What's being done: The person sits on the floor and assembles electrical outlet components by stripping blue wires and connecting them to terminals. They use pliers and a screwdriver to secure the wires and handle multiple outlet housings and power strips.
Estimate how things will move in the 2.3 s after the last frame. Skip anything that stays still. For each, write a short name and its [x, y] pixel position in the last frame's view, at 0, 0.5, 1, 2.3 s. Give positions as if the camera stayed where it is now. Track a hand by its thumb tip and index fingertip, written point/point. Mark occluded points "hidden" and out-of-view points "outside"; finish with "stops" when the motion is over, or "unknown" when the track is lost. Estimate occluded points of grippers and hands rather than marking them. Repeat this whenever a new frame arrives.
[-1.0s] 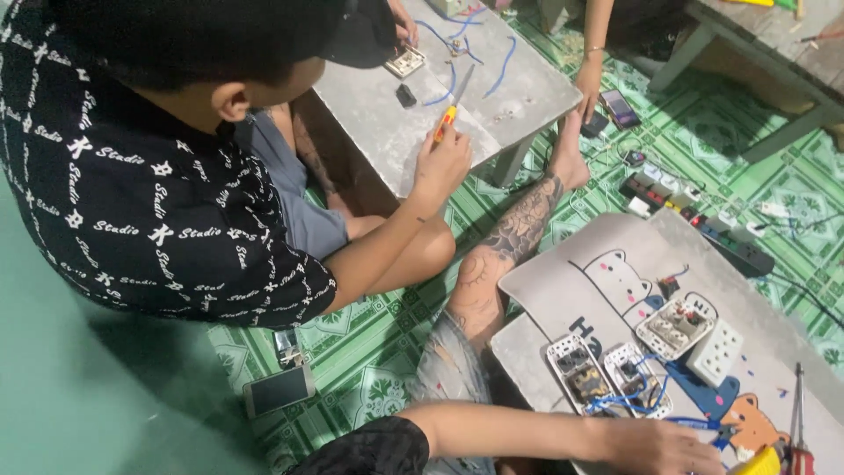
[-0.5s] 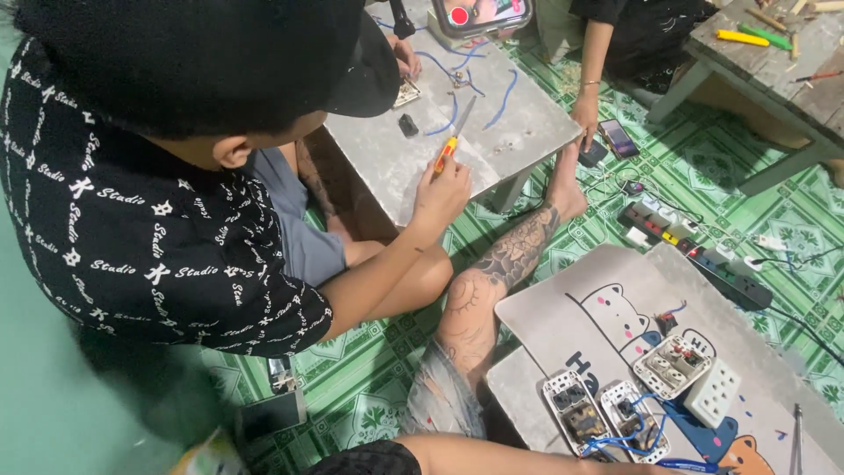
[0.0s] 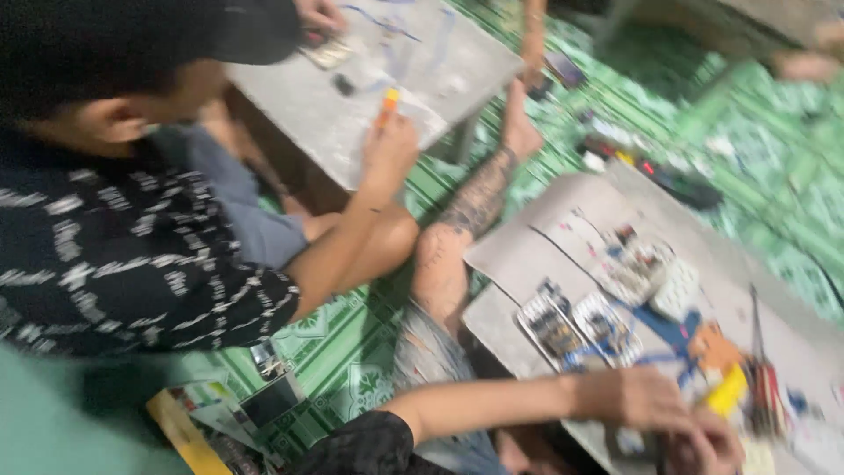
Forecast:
blue wire piece: hidden [672, 402] [645, 399] [609, 390]
left hand: [673, 416]/[699, 424] [672, 423]/[686, 409] outside/[518, 465] outside
right hand: [690, 432]/[691, 428] [681, 420]/[677, 415] [695, 425]/[692, 423] [640, 420]/[647, 417]

